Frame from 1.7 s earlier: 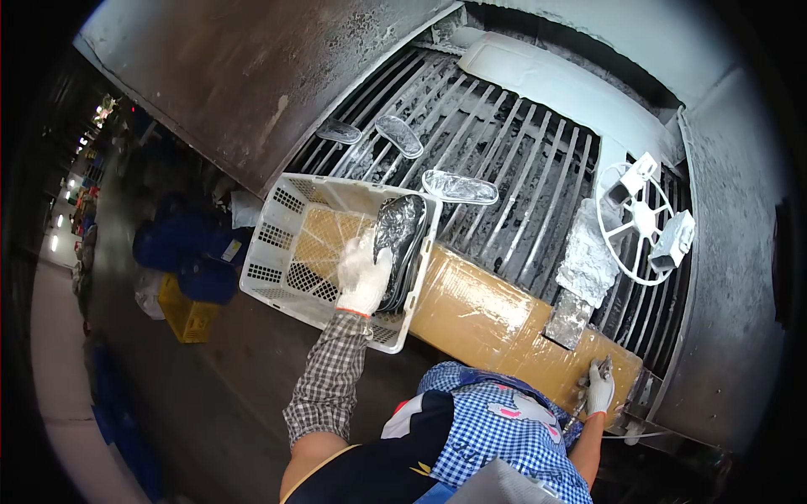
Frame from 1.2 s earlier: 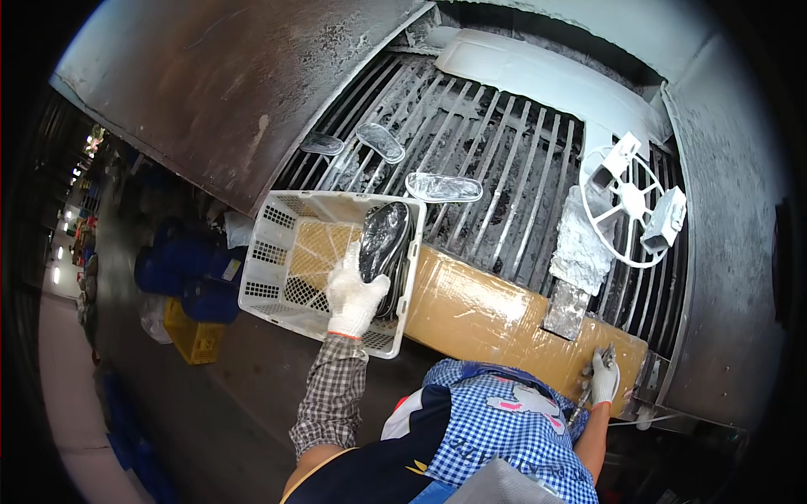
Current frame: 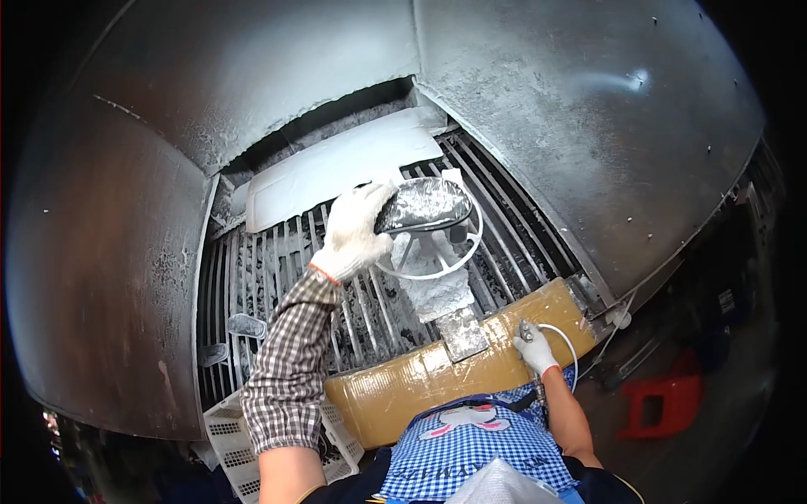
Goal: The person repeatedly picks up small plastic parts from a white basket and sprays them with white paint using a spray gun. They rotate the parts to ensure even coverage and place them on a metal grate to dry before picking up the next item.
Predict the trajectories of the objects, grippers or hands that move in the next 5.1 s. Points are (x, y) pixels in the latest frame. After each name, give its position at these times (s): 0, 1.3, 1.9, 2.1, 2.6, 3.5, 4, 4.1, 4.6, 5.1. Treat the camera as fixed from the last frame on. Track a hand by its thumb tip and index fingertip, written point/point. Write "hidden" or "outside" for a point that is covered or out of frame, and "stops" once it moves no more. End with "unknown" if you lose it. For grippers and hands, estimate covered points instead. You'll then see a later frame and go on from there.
plastic-wrapped black shoe sole: (422, 205) (429, 189) (421, 189) (427, 188) (427, 186) (414, 190) stops
metal paint spray gun: (526, 333) (530, 334) (527, 336) (529, 335) (526, 337) (527, 316) (458, 272) (454, 266) (468, 234) (472, 242)
left hand: (384, 235)/(393, 187) (397, 210)/(418, 175) (404, 216)/(394, 186) (423, 210)/(411, 190) (395, 214)/(410, 195) (404, 288)/(404, 278) (421, 277)/(430, 264) (424, 278)/(434, 264) stops
right hand: (516, 339)/(518, 331) (517, 340)/(518, 332) (516, 343)/(519, 331) (518, 342)/(521, 331) (516, 344)/(520, 331) (514, 318)/(521, 300) (455, 288)/(447, 246) (451, 283)/(445, 237) (466, 247)/(466, 219) (472, 254)/(470, 225)

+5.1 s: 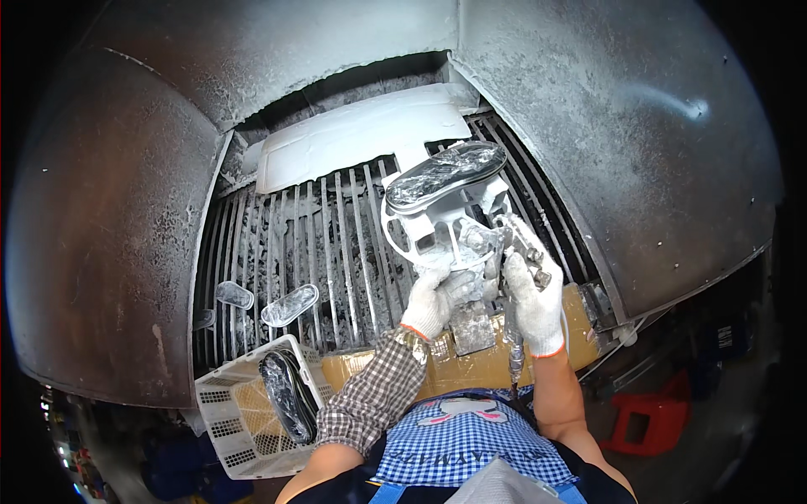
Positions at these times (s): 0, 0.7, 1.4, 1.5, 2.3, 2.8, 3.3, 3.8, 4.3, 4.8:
metal paint spray gun: (507, 242) (542, 225) (553, 235) (557, 235) (567, 265) (567, 259) (537, 257) (528, 237) (537, 222) (555, 220)
left hand: (444, 266)/(456, 255) (432, 267)/(446, 256) (409, 266)/(423, 254) (402, 266)/(416, 255) (417, 269)/(428, 260) (401, 269)/(417, 256) (373, 253)/(383, 243) (356, 235)/(365, 225) (344, 215)/(358, 212) (340, 197)/(355, 199)
right hand: (506, 255)/(507, 223) (539, 231)/(542, 203) (548, 244)/(553, 214) (554, 242)/(559, 214) (568, 275)/(571, 241) (568, 271)/(566, 240) (540, 272)/(538, 235) (530, 248)/(527, 219) (535, 230)/(536, 205) (555, 224)/(555, 200)

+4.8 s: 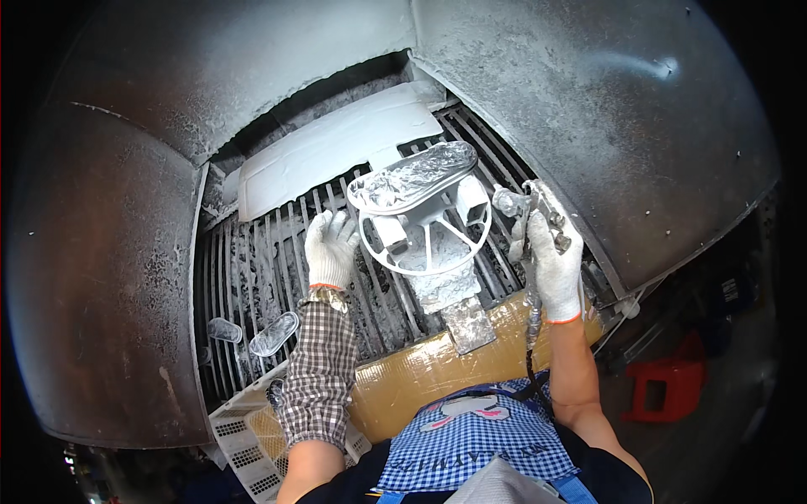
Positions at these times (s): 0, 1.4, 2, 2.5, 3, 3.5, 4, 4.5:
metal paint spray gun: (532, 208) (552, 235) (543, 259) (535, 266) (515, 256) (518, 225) (491, 255) (520, 290)
left hand: (316, 217)/(331, 216) (384, 276)/(398, 264) (352, 268)/(362, 256) (402, 279)/(417, 267) (371, 280)/(384, 261) (346, 267)/(356, 255) (339, 255)/(348, 244) (339, 256)/(329, 245)
right hand: (532, 213)/(530, 187) (551, 248)/(553, 214) (544, 276)/(546, 237) (543, 281)/(537, 241) (514, 269)/(509, 229) (508, 239)/(511, 204) (489, 271)/(483, 228) (511, 302)/(518, 271)

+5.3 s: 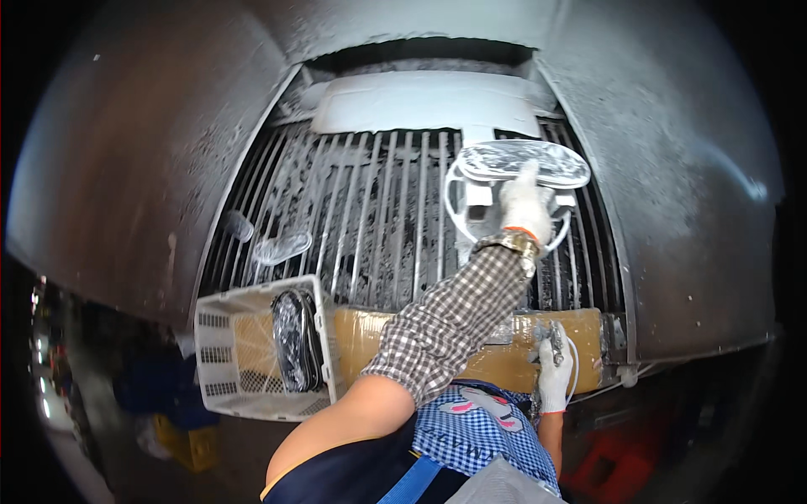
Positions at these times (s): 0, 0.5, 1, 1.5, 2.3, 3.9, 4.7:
plastic-wrapped black shoe sole: (523, 164) (382, 193) (389, 256) (366, 241) stops
plastic-wrapped black shoe sole: (293, 340) (293, 340) (293, 340) (293, 340) (298, 332) (555, 160) (538, 164)
metal paint spray gun: (554, 340) (537, 341) (535, 339) (534, 340) (530, 343) (548, 352) (548, 351)
left hand: (538, 177)/(534, 173) (382, 197)/(388, 189) (390, 255)/(395, 250) (416, 271)/(415, 266) (313, 313)/(279, 282) (488, 141)/(490, 122) (472, 135)/(469, 130)
right hand: (544, 343)/(551, 326) (530, 341)/(536, 324) (527, 340)/(532, 324) (526, 341)/(532, 324) (521, 345)/(529, 326) (538, 353)/(549, 339) (540, 352)/(552, 337)

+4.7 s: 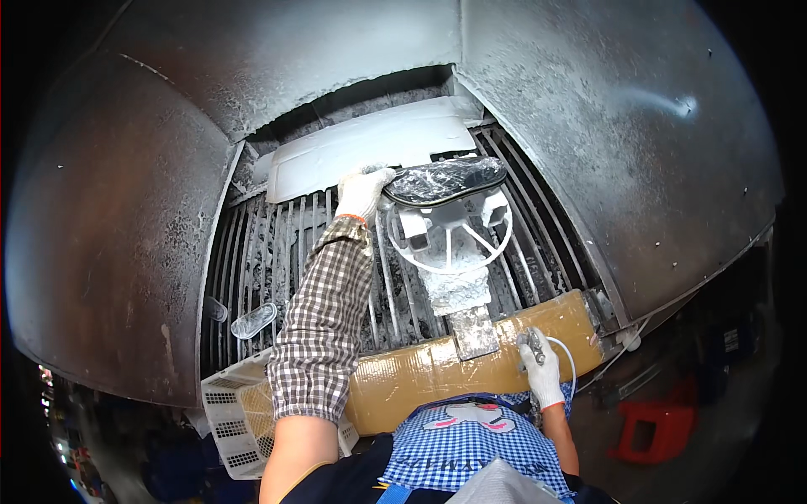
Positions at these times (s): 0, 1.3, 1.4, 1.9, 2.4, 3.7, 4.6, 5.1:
plastic-wrapped black shoe sole: (444, 180) (438, 178) (438, 178) (438, 176) (439, 177) (451, 176) (461, 177) (456, 179)
metal paint spray gun: (533, 344) (489, 268) (476, 256) (487, 235) (517, 228) (567, 237) (546, 256) (530, 242)
left hand: (391, 171)/(389, 168) (425, 279)/(429, 266) (435, 280)/(443, 264) (433, 280)/(443, 263) (431, 281)/(439, 266) (386, 266)/(392, 254) (394, 266)/(407, 253) (367, 251)/(379, 247)
right hand: (524, 348)/(533, 330) (486, 287)/(487, 246) (474, 275)/(477, 230) (486, 248)/(489, 217) (510, 240)/(516, 210) (564, 247)/(565, 221) (547, 265)/(546, 234) (530, 250)/(526, 222)

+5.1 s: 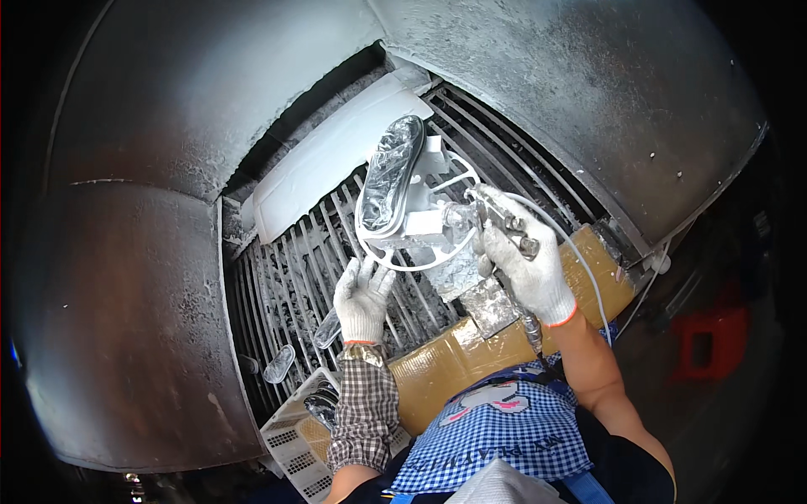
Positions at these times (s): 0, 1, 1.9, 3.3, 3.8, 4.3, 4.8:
plastic-wrapped black shoe sole: (391, 175) (384, 177) (383, 178) (385, 185) (389, 187) (387, 188) (376, 188)
metal paint spray gun: (487, 218) (503, 187) (481, 206) (537, 220) (528, 232) (489, 247) (471, 222)
left hand: (348, 271)/(360, 261) (396, 281)/(411, 264) (378, 282)/(394, 260) (401, 276)/(415, 261) (368, 279)/(381, 265) (360, 279)/(369, 268) (375, 294)/(384, 281)
right hand: (485, 230)/(478, 193) (495, 203)/(501, 165) (478, 227)/(477, 187) (541, 236)/(538, 195) (532, 248)/(529, 204) (490, 267)/(484, 220) (470, 241)/(466, 203)

